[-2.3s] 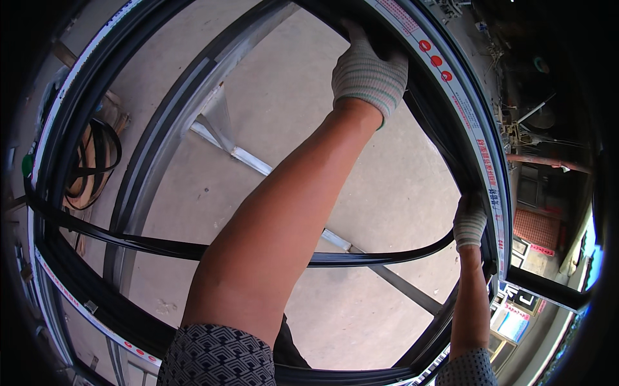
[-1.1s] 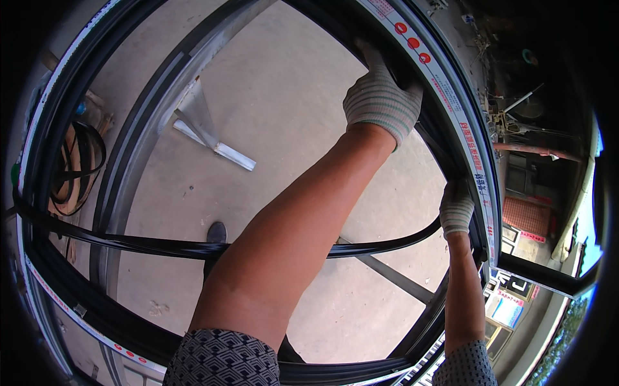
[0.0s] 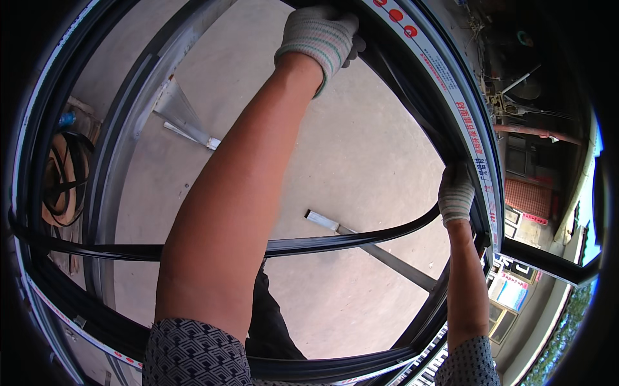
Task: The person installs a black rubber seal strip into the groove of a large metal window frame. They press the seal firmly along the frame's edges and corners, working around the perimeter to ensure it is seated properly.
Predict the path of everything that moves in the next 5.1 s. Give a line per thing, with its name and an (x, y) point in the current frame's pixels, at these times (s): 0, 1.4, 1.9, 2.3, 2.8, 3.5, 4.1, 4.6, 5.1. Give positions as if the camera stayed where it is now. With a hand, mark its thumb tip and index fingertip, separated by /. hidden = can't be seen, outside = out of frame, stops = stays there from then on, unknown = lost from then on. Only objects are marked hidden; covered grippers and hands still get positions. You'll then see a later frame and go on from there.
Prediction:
black rubber seal strip: (348, 241) (349, 242) (348, 241) (349, 242) (353, 234) (369, 252) (371, 265) (370, 255) (367, 237)
left hand: (350, 17)/(356, 32) (393, 49)/(386, 63) (380, 39)/(378, 59) (387, 45)/(367, 61) (379, 56)/(367, 53) (372, 22)/(374, 56) (398, 51)/(388, 80) (391, 76)/(380, 65) (399, 76)/(382, 65)
right hand: (450, 164)/(452, 164) (452, 167)/(454, 167) (450, 167)/(453, 166) (450, 168)/(454, 164) (448, 163)/(453, 161) (446, 165)/(448, 163) (442, 172)/(440, 178) (443, 169)/(440, 169) (446, 162)/(448, 158)

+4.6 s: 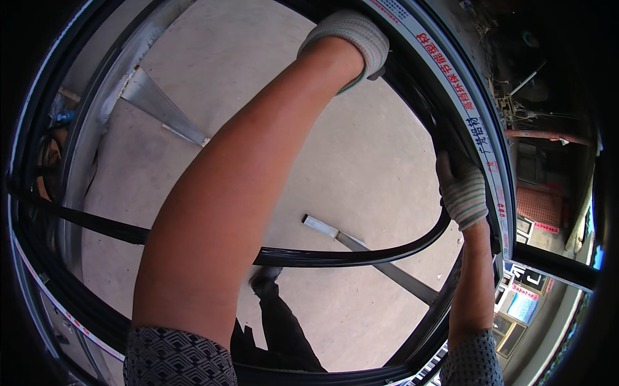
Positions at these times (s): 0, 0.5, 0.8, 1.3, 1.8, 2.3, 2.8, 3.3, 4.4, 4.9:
black rubber seal strip: (353, 259) (352, 238) (355, 239) (352, 239) (352, 240) (352, 239) (354, 237) (360, 243) (360, 245) (355, 241)
left hand: (371, 54)/(360, 46) (379, 54)/(363, 47) (364, 34)/(341, 28) (339, 6)/(333, 18) outside/(323, 2) (368, 33)/(348, 30) (379, 42)/(360, 47) (369, 31)/(360, 47) (383, 37)/(387, 62) (399, 58)/(387, 71)
right hand: (440, 158)/(438, 160) (445, 152)/(448, 149) (445, 154)/(450, 154) (445, 152)/(447, 155) (443, 153)/(446, 155) (443, 151)/(446, 154) (444, 152)/(446, 157) (438, 159)/(440, 176) (442, 150)/(441, 167) (441, 152)/(440, 167)

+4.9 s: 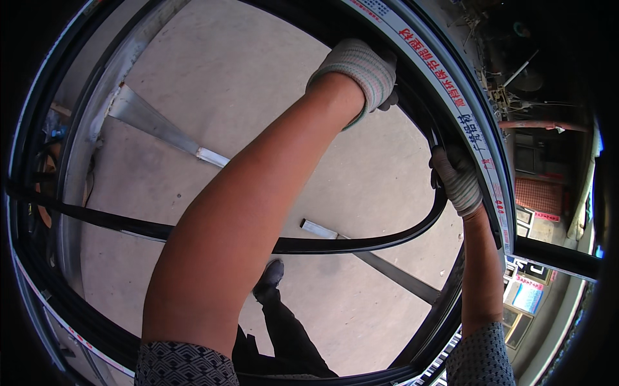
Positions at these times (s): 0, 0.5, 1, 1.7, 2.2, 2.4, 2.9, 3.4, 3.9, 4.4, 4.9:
left hand: (385, 54)/(375, 69) (371, 37)/(372, 63) (311, 1)/(320, 20) (304, 13)/outside (306, 10)/outside (308, 7)/outside (295, 4)/outside (320, 9)/outside outside outside/(288, 5) outside

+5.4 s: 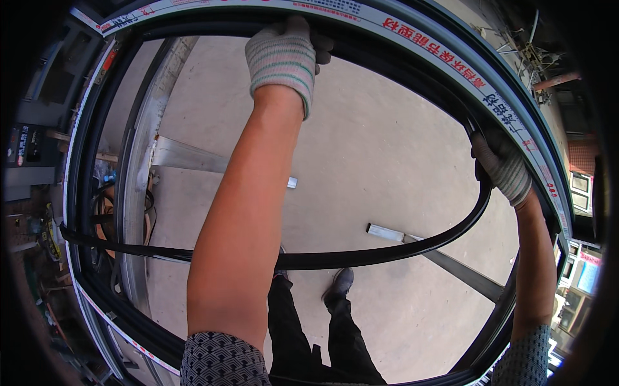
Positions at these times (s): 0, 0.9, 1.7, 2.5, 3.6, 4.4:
black rubber seal strip: (389, 254) (408, 255) (405, 243) (400, 252) (403, 251) (406, 249)
left hand: (293, 16)/(311, 31) (329, 23)/(328, 38) (352, 30)/(356, 51) (353, 29)/(363, 47) (396, 43)/(404, 67) (411, 49)/(418, 76)

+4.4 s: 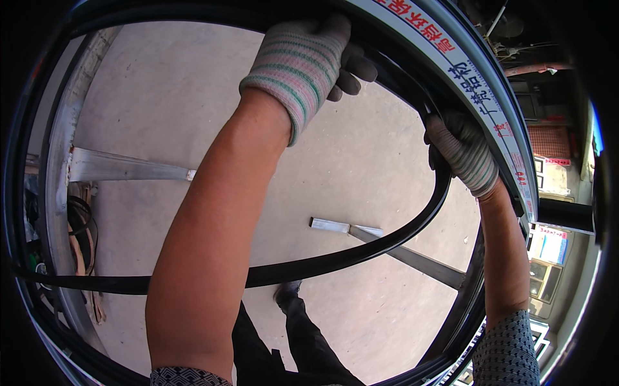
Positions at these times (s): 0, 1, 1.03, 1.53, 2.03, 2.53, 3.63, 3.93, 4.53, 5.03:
left hand: (352, 18)/(359, 51) (350, 28)/(353, 56) (350, 28)/(353, 56) (301, 11)/(308, 27) (278, 0)/(283, 20) outside/(271, 14) outside/(283, 19) (276, 0)/(281, 18) outside/(283, 19) (287, 4)/(298, 25)

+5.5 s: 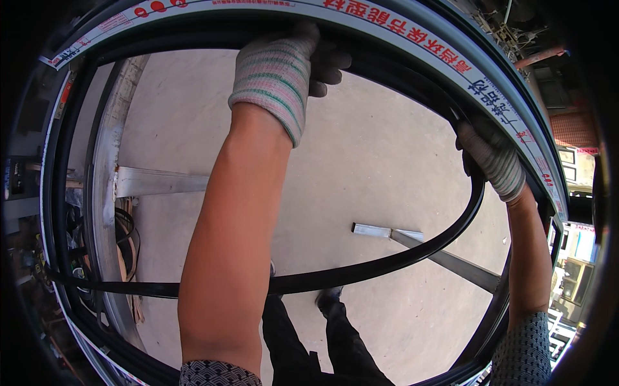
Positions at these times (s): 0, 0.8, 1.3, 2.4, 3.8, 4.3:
left hand: (320, 22)/(325, 41) (351, 31)/(362, 53) (360, 28)/(360, 59) (375, 32)/(386, 53) (289, 13)/(297, 28) (237, 11)/(243, 20)

